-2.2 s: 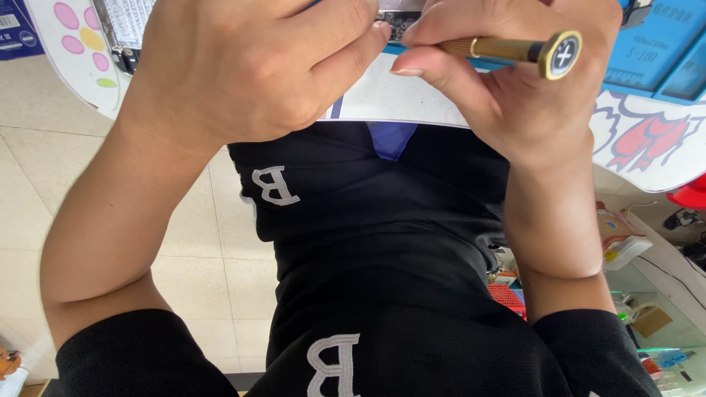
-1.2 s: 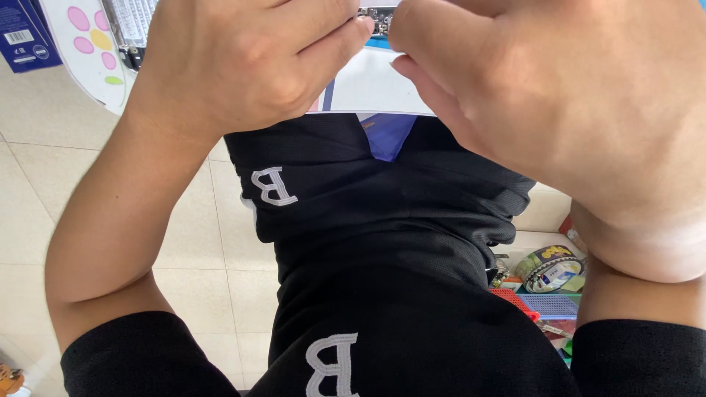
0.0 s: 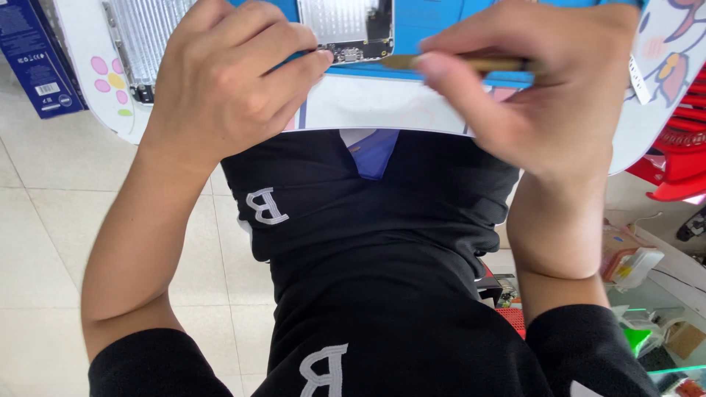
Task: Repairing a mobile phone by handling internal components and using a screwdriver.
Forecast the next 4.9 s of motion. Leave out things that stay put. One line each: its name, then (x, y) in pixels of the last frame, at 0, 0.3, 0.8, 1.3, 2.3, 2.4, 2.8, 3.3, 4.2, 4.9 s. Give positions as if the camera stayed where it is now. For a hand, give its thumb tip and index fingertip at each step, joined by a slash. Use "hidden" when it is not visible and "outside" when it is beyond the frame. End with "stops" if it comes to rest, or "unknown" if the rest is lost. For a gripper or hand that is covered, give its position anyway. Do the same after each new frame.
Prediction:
gold precision screwdriver: (469, 64) (570, 19) (550, 25) outside (520, 59) (518, 60) (515, 60) (520, 63) stops
left hand: (304, 66)/(313, 63) (312, 85)/(311, 45) (386, 92)/(399, 59) (425, 67)/(436, 47) (438, 76)/(430, 49) (439, 76)/(428, 55) (433, 67)/(426, 56) (433, 75)/(428, 57) stops
right hand: (441, 59)/(450, 63) outside/(582, 9) (547, 3)/(551, 10) outside (532, 55)/(504, 46) (531, 57)/(501, 46) (524, 55)/(499, 47) (535, 60)/(505, 48) (527, 66)/(501, 51) (533, 62)/(505, 46)

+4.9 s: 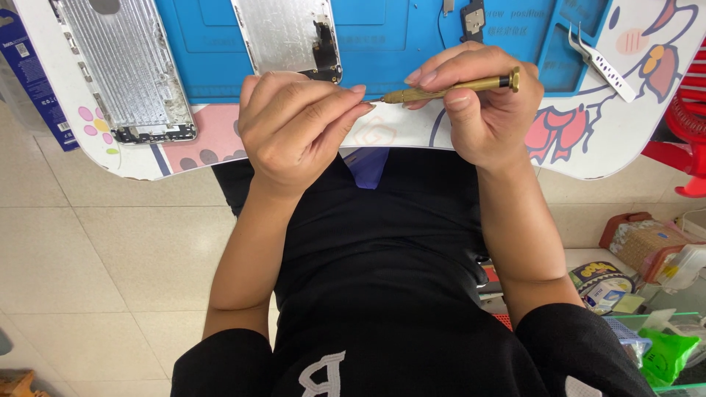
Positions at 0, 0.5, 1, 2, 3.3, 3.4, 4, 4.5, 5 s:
left hand: (374, 102)/(358, 93) (374, 102)/(358, 93) (374, 104)/(358, 94) (372, 101)/(358, 101) (372, 102)/(360, 100) (373, 104)/(359, 101) (372, 105)/(355, 104) (374, 104)/(358, 101) (295, 133)/(291, 115)
right hand: (451, 92)/(434, 73) (444, 93)/(432, 75) (445, 94)/(433, 75) (453, 93)/(437, 73) (451, 94)/(435, 74) (449, 95)/(434, 75) (452, 94)/(436, 75) (453, 94)/(436, 75) (416, 96)/(442, 65)

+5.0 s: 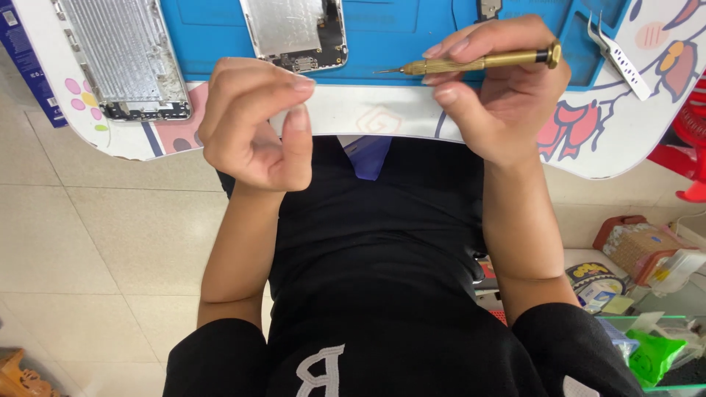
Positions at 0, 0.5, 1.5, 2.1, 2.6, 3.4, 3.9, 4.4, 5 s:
gold precision screwdriver: (474, 64) (472, 58) (321, 63) (313, 75) (277, 73) hidden hidden (271, 50) (299, 29)
left hand: (309, 113)/(307, 93) (237, 84)/(252, 46) (245, 84)/(248, 41) (239, 116)/(252, 41) (245, 123)/(242, 43) (239, 120)/(221, 40) (243, 117)/(220, 35) (245, 116)/(223, 35) (252, 112)/(199, 36)
right hand: (439, 80)/(467, 49) (451, 61)/(463, 45) (284, 74)/(306, 49) (270, 83)/(290, 59) (289, 92)/(272, 63) (247, 87)/(250, 60) (243, 101)/(235, 63) (262, 61)/(267, 41) (287, 36)/(286, 39)

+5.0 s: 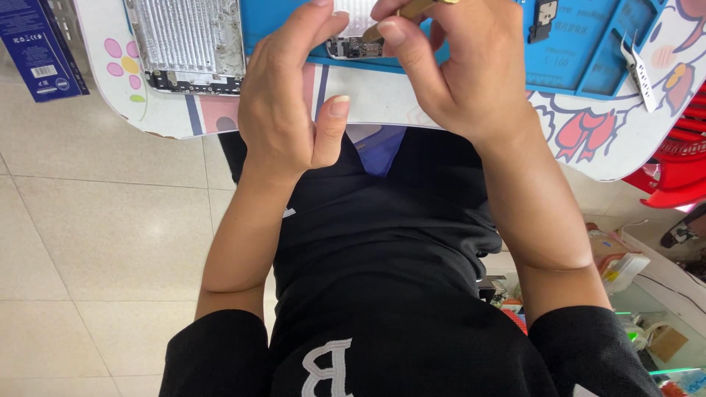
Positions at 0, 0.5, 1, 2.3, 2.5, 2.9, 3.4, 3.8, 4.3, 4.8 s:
gold precision screwdriver: (410, 11) (452, 15) (459, 39) (426, 60) (423, 55) (416, 53) (399, 59) (408, 51) (500, 24) (571, 37)
left hand: (350, 89)/(313, 5) (349, 91)/(338, 20) (353, 93)/(365, 36) (363, 93)/(363, 44) (360, 96)/(364, 49) (359, 91)/(363, 49) (364, 89)/(360, 49) (356, 88)/(361, 43) (357, 82)/(358, 25) (364, 82)/(359, 24)
right hand: (395, 17)/(393, 20) outside/(454, 23) (444, 46)/(440, 29) (406, 70)/(434, 33) (417, 66)/(442, 43) (407, 67)/(457, 47) (396, 81)/(424, 46) (392, 59)/(438, 49) (494, 36)/(494, 25) (567, 30)/(578, 25)

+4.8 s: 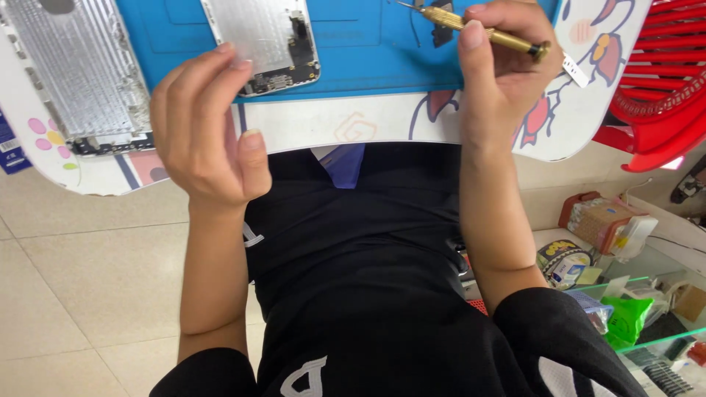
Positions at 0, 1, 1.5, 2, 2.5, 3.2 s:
gold precision screwdriver: (477, 31) (462, 56) (435, 85) (432, 87) (448, 78) (443, 98)
left hand: (259, 123)/(250, 66) (353, 66)/(322, 37) (364, 91)/(345, 55) (366, 85)/(348, 67) (355, 75)/(346, 71) (363, 85)/(343, 82)
right hand: (470, 25)/(481, 18) (471, 56)/(451, 41) (426, 91)/(417, 73) (423, 93)/(413, 77) (454, 86)/(434, 66) (448, 101)/(427, 85)

